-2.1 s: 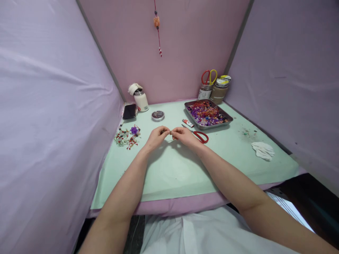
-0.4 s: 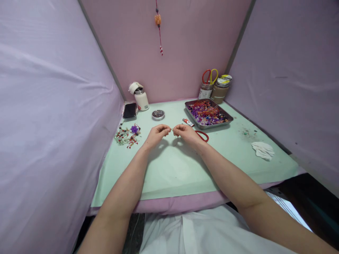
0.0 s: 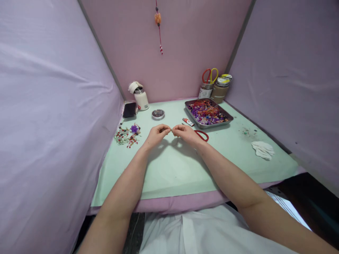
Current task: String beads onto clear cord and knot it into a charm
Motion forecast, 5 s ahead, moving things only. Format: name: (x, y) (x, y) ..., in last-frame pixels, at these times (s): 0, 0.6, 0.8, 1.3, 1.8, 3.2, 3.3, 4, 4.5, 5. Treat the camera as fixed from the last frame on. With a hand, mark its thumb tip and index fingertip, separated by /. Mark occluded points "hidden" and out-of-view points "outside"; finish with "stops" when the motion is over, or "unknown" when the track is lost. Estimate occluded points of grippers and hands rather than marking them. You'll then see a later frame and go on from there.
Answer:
right hand: (173, 131)/(173, 134) (172, 131)/(174, 135) (175, 127)/(176, 129) (175, 127)/(173, 129) (172, 129)/(173, 133) (173, 130)/(173, 131) (173, 130)/(173, 132) (175, 129)/(175, 130) (184, 129)/(179, 125) (172, 135)/(165, 137)

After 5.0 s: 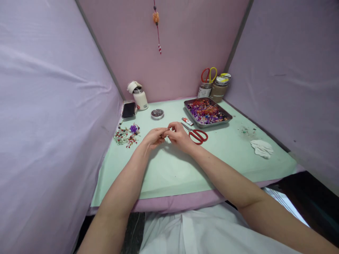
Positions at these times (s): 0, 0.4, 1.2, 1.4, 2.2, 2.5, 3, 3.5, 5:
left hand: (170, 129)/(167, 132) (170, 132)/(167, 133) (165, 127)/(162, 127) (165, 127)/(163, 128) (169, 129)/(167, 132) (168, 129)/(167, 131) (171, 130)/(171, 131) (172, 133)/(173, 133) (170, 131)/(168, 131)
right hand: (171, 135)/(164, 136) (165, 141)/(164, 143) (156, 158)/(154, 160) (159, 146)/(159, 147) (174, 129)/(174, 129) (173, 131)/(172, 130) (170, 131)/(172, 128) (170, 130)/(169, 131) (172, 136)/(165, 136)

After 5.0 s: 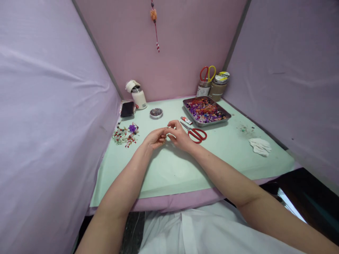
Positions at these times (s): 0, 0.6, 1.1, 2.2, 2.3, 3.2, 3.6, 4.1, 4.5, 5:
thin green beading cord: (167, 133) (169, 134) (164, 132) (166, 134) (166, 134) (170, 131) (171, 130) (176, 131) (174, 136) (172, 132)
left hand: (169, 130)/(167, 130) (167, 127)/(164, 131) (164, 125)/(162, 127) (167, 126)/(165, 126) (167, 126)/(166, 126) (169, 130)/(172, 131) (170, 131)/(172, 132) (175, 136)/(175, 136) (174, 136)/(175, 136) (171, 129)/(170, 129)
right hand: (171, 135)/(164, 135) (159, 149)/(157, 152) (161, 141)/(162, 145) (169, 130)/(169, 135) (169, 130)/(169, 133) (170, 129)/(167, 129) (172, 129)/(170, 129) (187, 113)/(188, 114) (187, 113)/(188, 115) (174, 124)/(174, 124)

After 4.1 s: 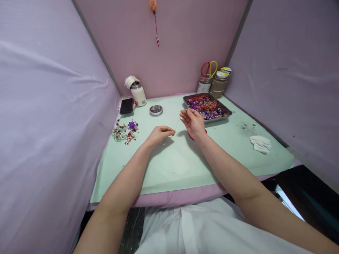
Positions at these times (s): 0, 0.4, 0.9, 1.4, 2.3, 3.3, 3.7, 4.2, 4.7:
thin green beading cord: (176, 128) (174, 133) (172, 129) (169, 125) (169, 130) (168, 126) (169, 126) (171, 131) (171, 131)
left hand: (175, 133)/(175, 133) (174, 133)/(175, 133) (171, 126)/(170, 126) (168, 123)/(170, 124) (166, 123)/(167, 122) (170, 127)/(168, 126) (169, 126)/(168, 125) (167, 125)/(166, 125) (169, 126)/(167, 127)
right hand: (187, 109)/(188, 111) (187, 110)/(188, 111) (174, 120)/(174, 121) (172, 119)/(172, 123) (172, 124)/(172, 126) (171, 124)/(168, 123) (170, 125)/(171, 127) (176, 121)/(176, 123) (178, 120)/(179, 122)

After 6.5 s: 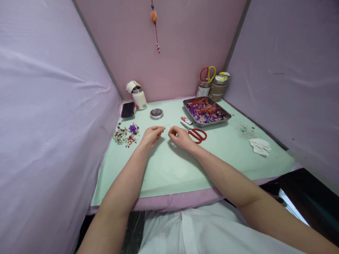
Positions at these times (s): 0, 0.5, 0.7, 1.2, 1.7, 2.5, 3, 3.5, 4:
left hand: (167, 127)/(164, 129) (166, 129)/(165, 131) (168, 130)/(169, 131) stops
right hand: (171, 134)/(169, 135) (173, 128)/(172, 130) (173, 127)/(171, 130) (170, 128)/(171, 130) (169, 127)/(171, 130) (171, 132)/(175, 133) (170, 131)/(173, 134) (169, 128)/(172, 130) (171, 126)/(172, 128)

